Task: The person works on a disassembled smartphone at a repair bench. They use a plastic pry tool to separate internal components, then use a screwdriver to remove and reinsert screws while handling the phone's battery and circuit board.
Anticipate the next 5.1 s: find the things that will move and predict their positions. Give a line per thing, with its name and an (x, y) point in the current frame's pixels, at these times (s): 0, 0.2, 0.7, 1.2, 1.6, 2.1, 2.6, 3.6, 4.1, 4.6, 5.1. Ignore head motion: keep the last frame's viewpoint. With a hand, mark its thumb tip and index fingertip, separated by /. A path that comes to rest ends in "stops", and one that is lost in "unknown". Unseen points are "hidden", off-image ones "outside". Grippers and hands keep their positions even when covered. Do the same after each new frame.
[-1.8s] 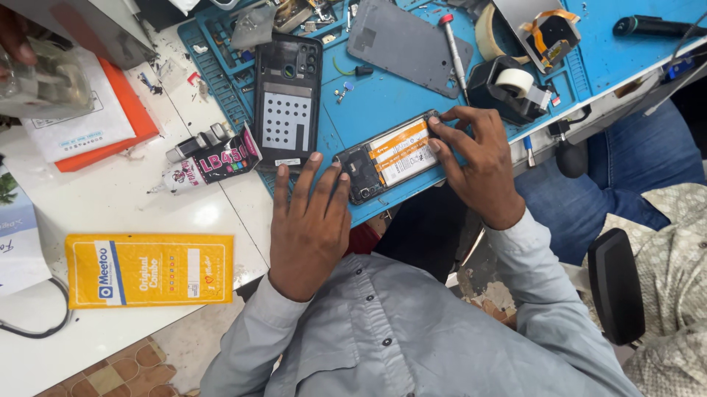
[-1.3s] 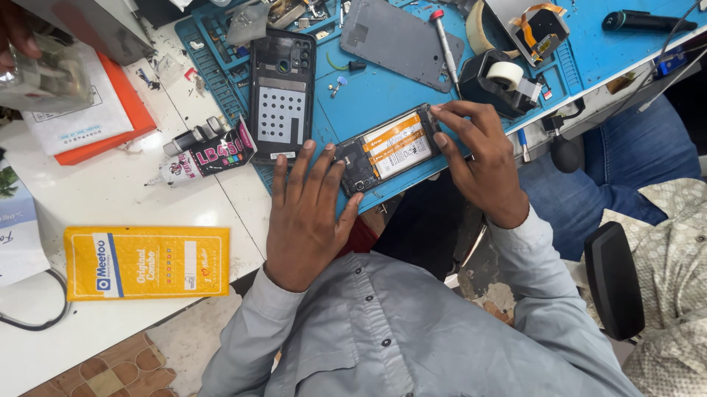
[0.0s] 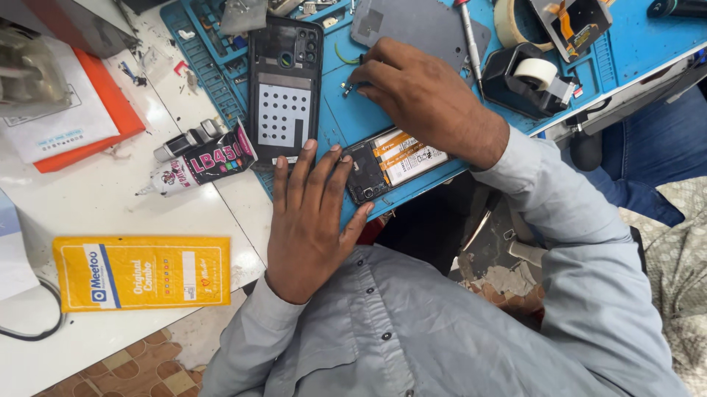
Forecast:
opened smartphone with orange-striped battery: (398, 161) (398, 161) (398, 161) (402, 160) (402, 155) (403, 153) (402, 152) stops
small blue fingerprint sensor with flex cable: (350, 86) (352, 86) (380, 127) (376, 164) (373, 160) (374, 165) stops
left hand: (370, 207)/(346, 160) (371, 208)/(354, 164) (375, 211)/(362, 174) (354, 198)/(359, 176) (358, 204)/(366, 176) (360, 204)/(370, 181) (366, 205)/(377, 184) (374, 219)/(379, 180) (376, 218)/(377, 179) (372, 207)/(376, 176) (369, 204)/(370, 176)
right hand: (365, 95)/(359, 80) (364, 93)/(363, 78) (388, 134)/(388, 125) (388, 182)/(389, 168) (383, 177)/(380, 163) (386, 181)/(381, 168) (392, 184)/(383, 171) (418, 191)/(389, 184) (417, 189)/(392, 182) (424, 192)/(391, 183) (417, 194)/(388, 182)

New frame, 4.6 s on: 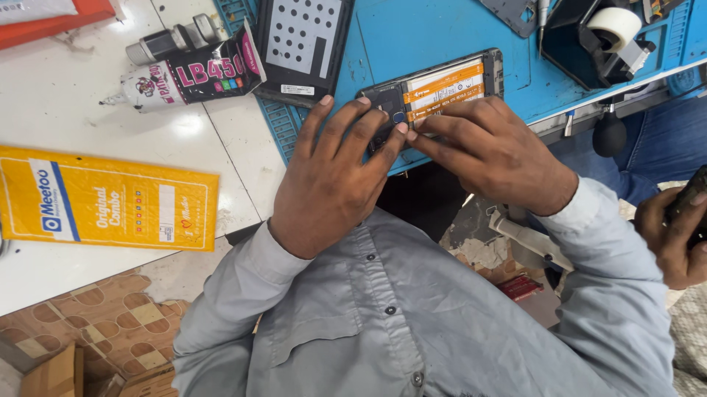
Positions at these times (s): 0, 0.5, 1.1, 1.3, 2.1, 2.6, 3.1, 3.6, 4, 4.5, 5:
left hand: (387, 162)/(399, 125) (385, 158)/(393, 124) (374, 160)/(379, 130) (373, 164)/(377, 140) (383, 167)/(395, 137) (378, 171)/(392, 130) (376, 162)/(385, 129) stops
right hand: (447, 154)/(413, 137) (439, 155)/(410, 135) (435, 153)/(409, 137) (426, 137)/(409, 120) (411, 135)/(408, 113) (427, 153)/(408, 136) (431, 145)/(408, 134) (439, 143)/(407, 129) (435, 149)/(405, 133) (436, 159)/(407, 135) (438, 159)/(404, 138)

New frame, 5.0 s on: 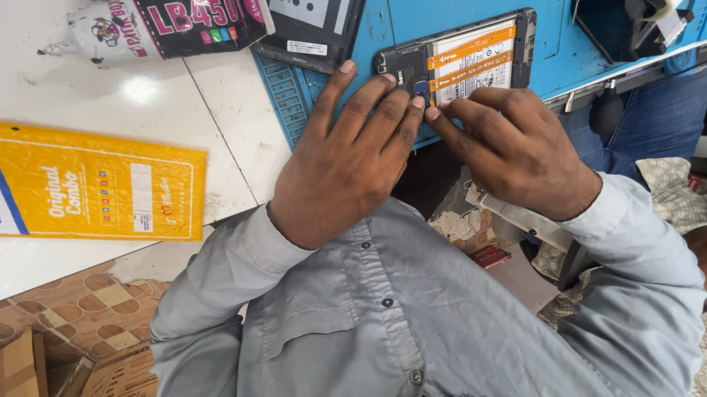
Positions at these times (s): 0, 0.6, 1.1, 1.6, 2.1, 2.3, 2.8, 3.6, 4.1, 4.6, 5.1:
opened smartphone with orange-striped battery: (455, 65) (455, 65) (457, 68) (455, 65) (455, 70) (455, 70) (458, 66) (466, 70) (474, 79) (480, 81) (481, 77)
yellow Meetoo packet: (85, 182) (85, 182) (85, 182) (85, 182) (85, 182) (85, 182) (85, 182) (85, 182) (85, 182) (28, 151) (16, 144)
left hand: (403, 139)/(408, 102) (405, 141)/(410, 109) (402, 146)/(406, 114) (389, 140)/(393, 118) (387, 147)/(395, 118) (385, 145)/(394, 116) (392, 133)/(417, 107) (397, 134)/(413, 107) (403, 137)/(425, 113) (396, 134)/(424, 111) (397, 137)/(425, 114)
right hand: (465, 136)/(433, 111) (454, 134)/(433, 110) (471, 136)/(435, 110) (456, 131)/(430, 110) (470, 130)/(435, 108) (464, 132)/(432, 113) (455, 129)/(431, 111) (455, 131)/(434, 109) (451, 137)/(435, 114) (456, 130)/(434, 115) (448, 133)/(433, 115)

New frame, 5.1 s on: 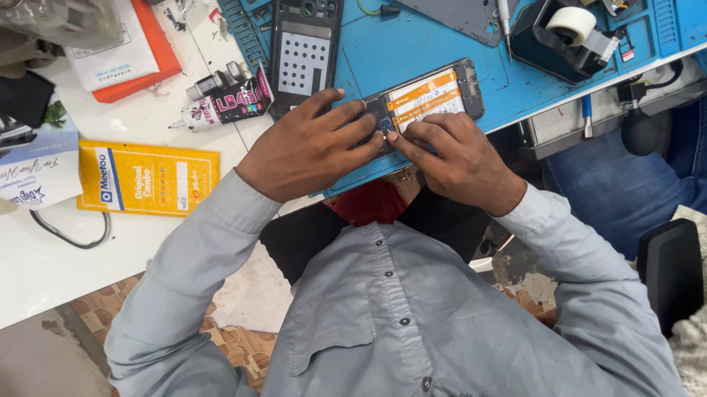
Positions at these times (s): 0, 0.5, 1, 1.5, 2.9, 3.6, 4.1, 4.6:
left hand: (359, 153)/(377, 135) (361, 151)/(379, 135) (363, 149)/(383, 135) (352, 153)/(375, 136) (330, 164)/(337, 152) (328, 159)/(332, 145) (332, 157)/(332, 145) (335, 154)/(334, 147)
right hand: (417, 152)/(393, 137) (410, 155)/(393, 138) (409, 158)/(395, 140) (410, 166)/(393, 140) (413, 154)/(400, 141) (419, 145)/(399, 136) stops

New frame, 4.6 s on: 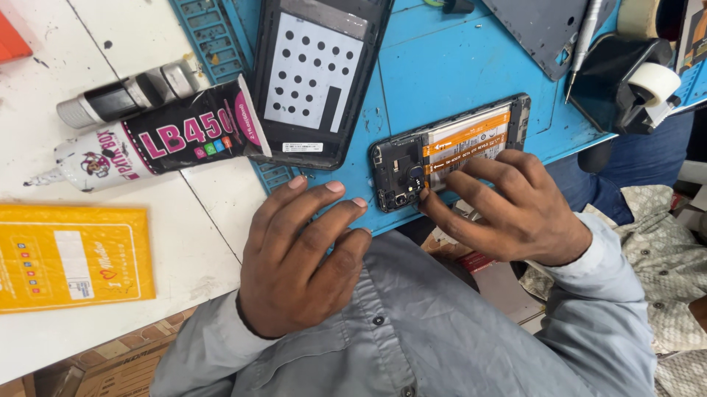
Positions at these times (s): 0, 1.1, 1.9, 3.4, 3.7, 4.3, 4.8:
opened smartphone with orange-striped battery: (451, 152) (445, 162) (447, 164) (460, 186) stops
left hand: (357, 235)/(359, 233) (352, 252)/(350, 250) (355, 256)/(348, 249) unknown
right hand: (442, 208)/(425, 195) (431, 204)/(440, 184) (437, 198)/(437, 178) (566, 137)/(586, 132) (566, 146)/(633, 131) (575, 137)/(686, 92) (575, 134)/(688, 98)

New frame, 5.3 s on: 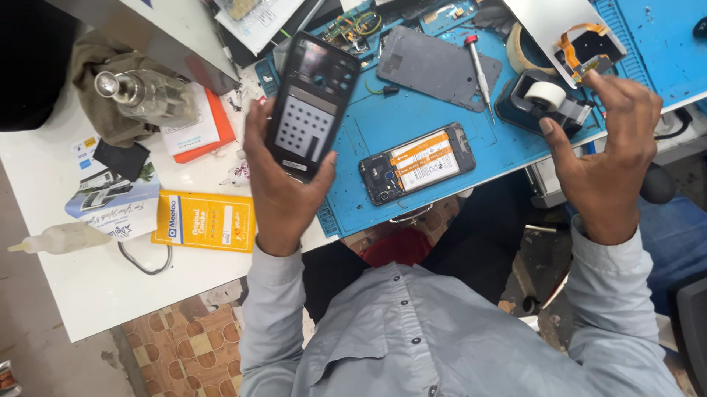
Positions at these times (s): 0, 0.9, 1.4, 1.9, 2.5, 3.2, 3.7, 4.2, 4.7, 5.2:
black phone back frame with dotted grey panel: (312, 106) (336, 124) (277, 114) (352, 85) (322, 88) stops
silver screwdriver with red cap: (481, 75) (481, 75) (481, 75) (481, 75) (481, 75) (481, 75) (481, 75) (463, 76) (487, 52) (366, 91)
left hand: (333, 157)/(251, 104) (324, 160)/(300, 133) (294, 163)/(220, 105) (358, 122)/(327, 54) (508, 346)/(525, 289) (326, 333)/(294, 281) (248, 313)/(229, 236) (240, 285)/(219, 228) (324, 206)/(305, 182) (344, 206)/(330, 177)
right hand: (543, 126)/(589, 94) (535, 130)/(572, 98) (531, 133)/(554, 112) (544, 137)/(532, 125) (489, 189)/(478, 170) (346, 380)/(322, 300) (424, 213)/(419, 198) (468, 103)/(476, 85) (493, 56)/(482, 52) (366, 116)/(380, 50)

